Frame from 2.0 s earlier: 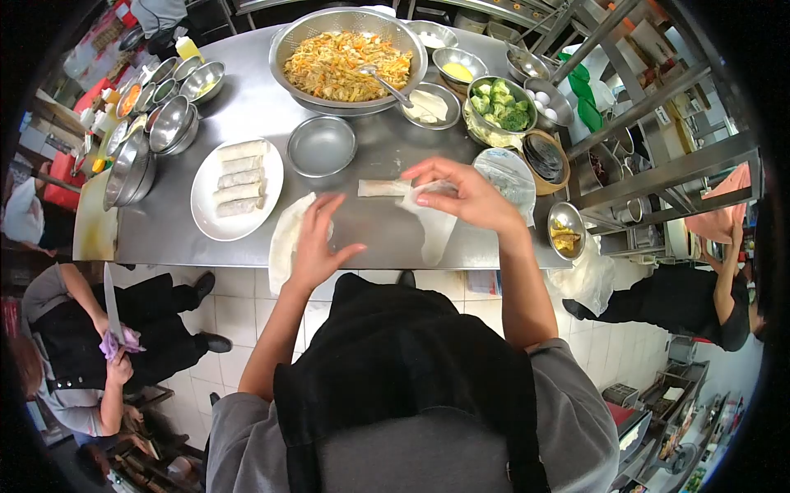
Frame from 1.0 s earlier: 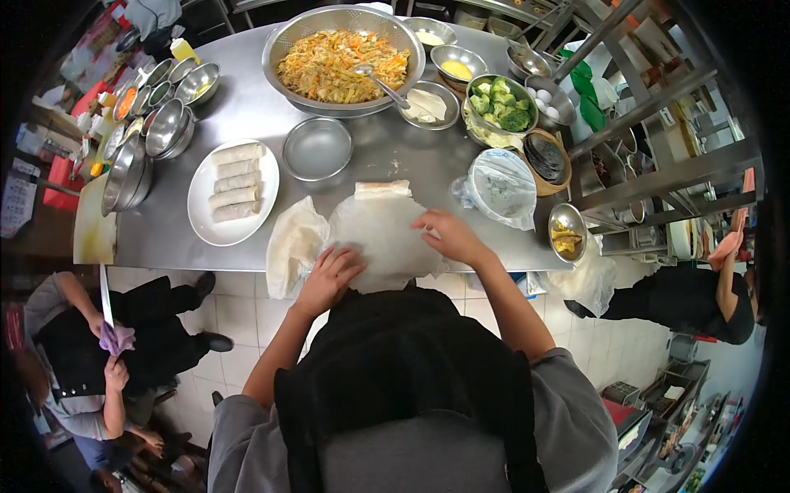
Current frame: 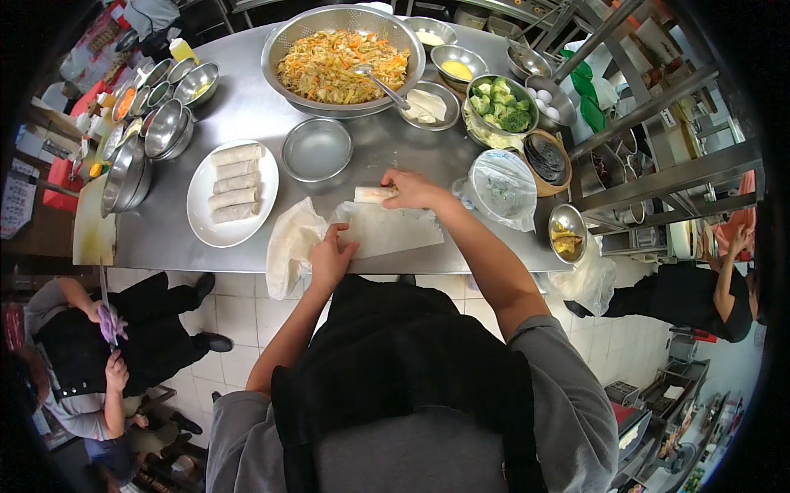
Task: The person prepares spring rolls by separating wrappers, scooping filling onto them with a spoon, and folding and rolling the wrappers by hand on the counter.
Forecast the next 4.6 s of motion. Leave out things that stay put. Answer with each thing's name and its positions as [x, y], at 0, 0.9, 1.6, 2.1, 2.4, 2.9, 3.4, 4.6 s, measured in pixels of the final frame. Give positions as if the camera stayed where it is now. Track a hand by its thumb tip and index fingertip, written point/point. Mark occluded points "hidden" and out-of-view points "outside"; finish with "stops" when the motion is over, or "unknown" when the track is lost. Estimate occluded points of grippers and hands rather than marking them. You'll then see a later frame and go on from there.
spring roll: [378, 194] [427, 170] [431, 196] [377, 233] [384, 248] [375, 243] [368, 241] [378, 243]
half-round thin wrapper: [389, 229] [391, 224] [392, 225] [378, 214] [382, 221] [379, 220] [375, 221] [382, 221]
left hand: [357, 245]/[344, 227] [369, 244]/[382, 228] [369, 247]/[377, 229] [367, 250]/[361, 219] [361, 251]/[364, 233] [341, 239]/[344, 229] [338, 259]/[327, 264] [361, 256]/[358, 243]
right hand: [384, 205]/[387, 184] [433, 186]/[438, 170] [436, 211]/[439, 195] [390, 245]/[389, 227] [406, 260]/[407, 243] [387, 254]/[387, 237] [385, 252]/[383, 232] [387, 249]/[383, 231]

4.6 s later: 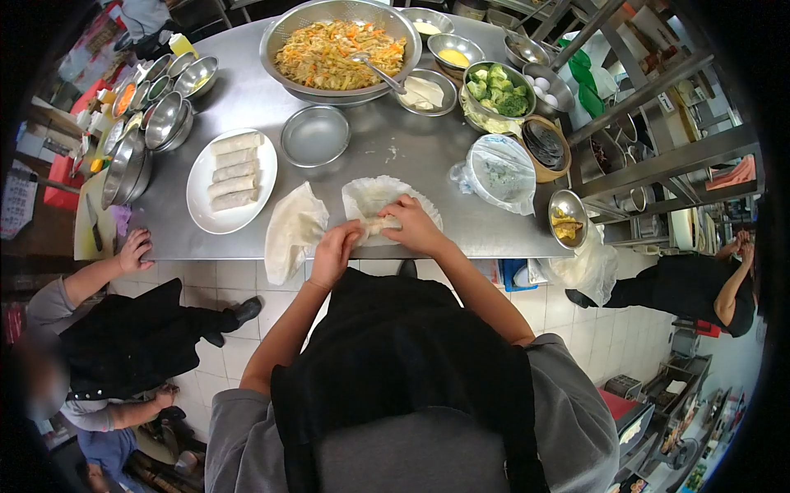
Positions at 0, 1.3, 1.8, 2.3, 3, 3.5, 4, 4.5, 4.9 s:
left hand: [359, 240]/[356, 226] [361, 238]/[391, 220] [363, 237]/[395, 220] [366, 233]/[380, 214] [367, 246]/[363, 233] [365, 249]/[364, 239] [367, 237]/[365, 228] [371, 243]/[379, 223] [371, 227]/[376, 219]
right hand: [385, 233]/[381, 215] [432, 214]/[439, 202] [422, 219]/[429, 209] [383, 224]/[395, 204] [386, 236]/[383, 226] [387, 248]/[386, 234] [397, 243]/[383, 229] [394, 234]/[387, 227] [391, 223]/[389, 209]

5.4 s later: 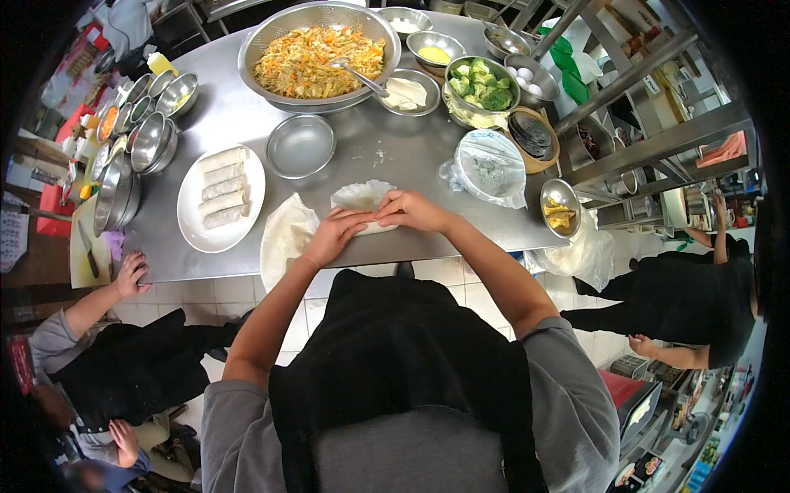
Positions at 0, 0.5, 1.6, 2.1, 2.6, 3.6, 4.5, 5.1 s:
left hand: [364, 228]/[372, 216] [363, 219]/[368, 213] [338, 208]/[333, 196] [335, 210]/[337, 199] [338, 209]/[338, 204] [356, 207]/[352, 206] [373, 227]/[376, 206] [372, 228]/[381, 205]
right hand: [383, 227]/[377, 220] [387, 207]/[383, 198] [377, 230]/[368, 209] [376, 231]/[368, 208] [377, 231]/[367, 209] [375, 226]/[367, 208] [405, 193]/[396, 185] [383, 198]/[378, 189]

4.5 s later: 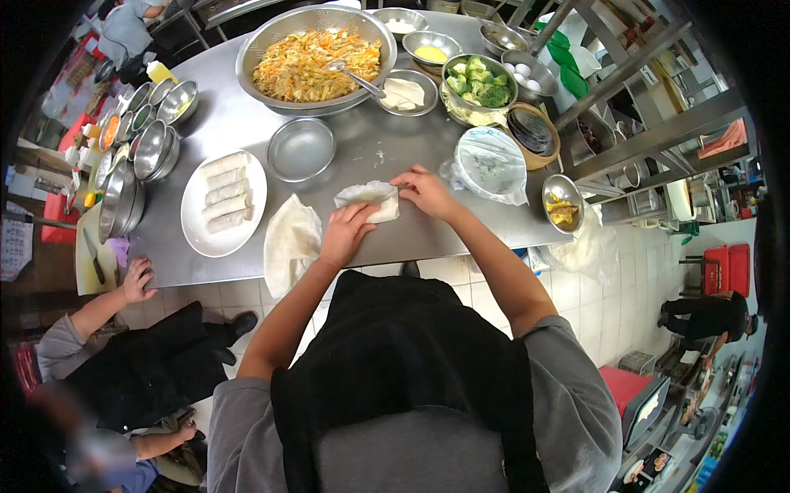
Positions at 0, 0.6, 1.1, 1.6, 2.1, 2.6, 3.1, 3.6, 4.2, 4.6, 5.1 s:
left hand: [375, 228]/[377, 206] [374, 228]/[382, 205] [373, 222]/[380, 203] [366, 228]/[366, 203] [365, 225]/[364, 202] [357, 226]/[354, 200] [358, 225]/[347, 203] [370, 224]/[367, 197] [372, 217]/[369, 196] stops
right hand: [405, 193]/[396, 186] [384, 199]/[379, 190] [385, 224]/[385, 200] [386, 221]/[385, 199] [384, 222]/[382, 200] [383, 221]/[378, 198] [382, 220]/[378, 198] [382, 218]/[377, 198] [327, 157]/[315, 160] [341, 173]/[324, 185] [359, 197]/[350, 196]

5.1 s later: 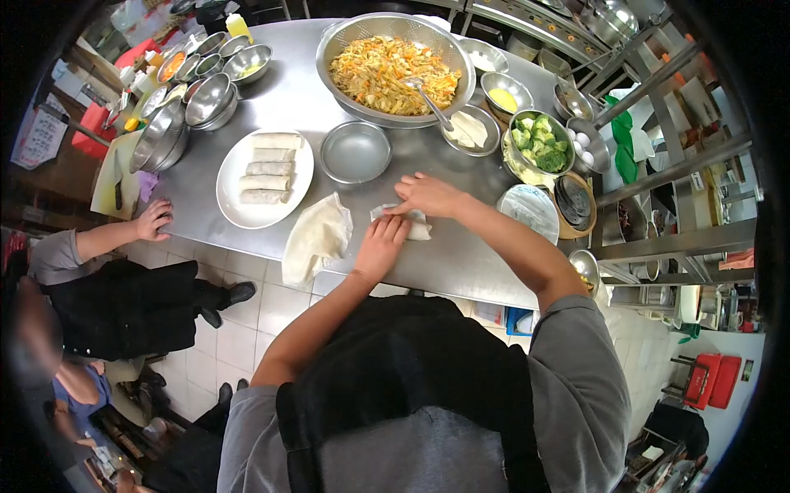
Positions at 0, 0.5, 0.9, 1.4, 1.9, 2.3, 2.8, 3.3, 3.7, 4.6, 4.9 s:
right hand: [398, 217]/[389, 213] [376, 172]/[368, 170] [402, 183]/[382, 188] [419, 213]/[392, 216] [429, 214]/[403, 214] [420, 216]/[403, 214] [410, 208]/[404, 198] [413, 244]/[416, 223] [427, 242]/[419, 212] [415, 233]/[411, 212] [424, 233]/[420, 203]

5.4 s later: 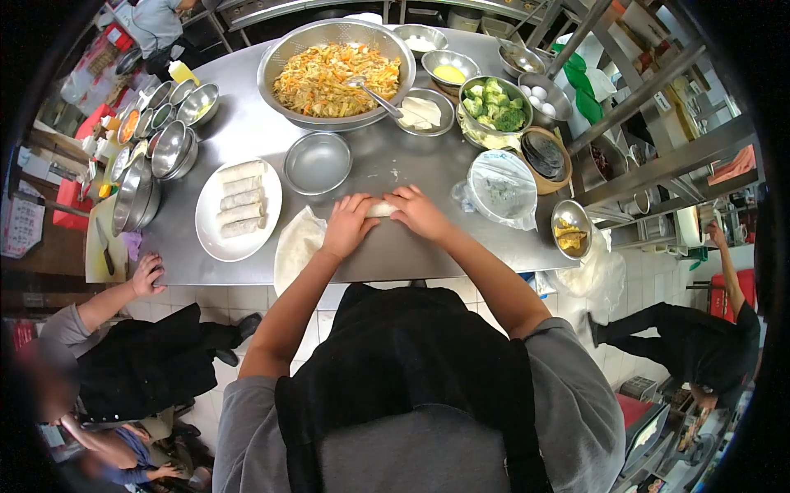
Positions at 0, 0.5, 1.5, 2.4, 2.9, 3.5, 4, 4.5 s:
spring roll: [380, 210] [381, 203] [364, 216] [240, 172] stops
large round white wrapper: [298, 244] [298, 244] [298, 244] [298, 244] [298, 244] [320, 238] [413, 192] [412, 221]
left hand: [375, 220]/[377, 199] [368, 217]/[376, 193] [359, 215]/[367, 208] [236, 198]/[239, 175] [240, 198]/[241, 174] [310, 227]/[311, 203] [369, 214]/[363, 205] [410, 276]/[407, 262]
right hand: [393, 218]/[384, 198] [395, 215]/[385, 191] [378, 210]/[365, 197] [382, 233]/[383, 195] [343, 232]/[345, 216] [318, 204]/[324, 201] [432, 229]/[429, 219] [447, 255]/[444, 251]

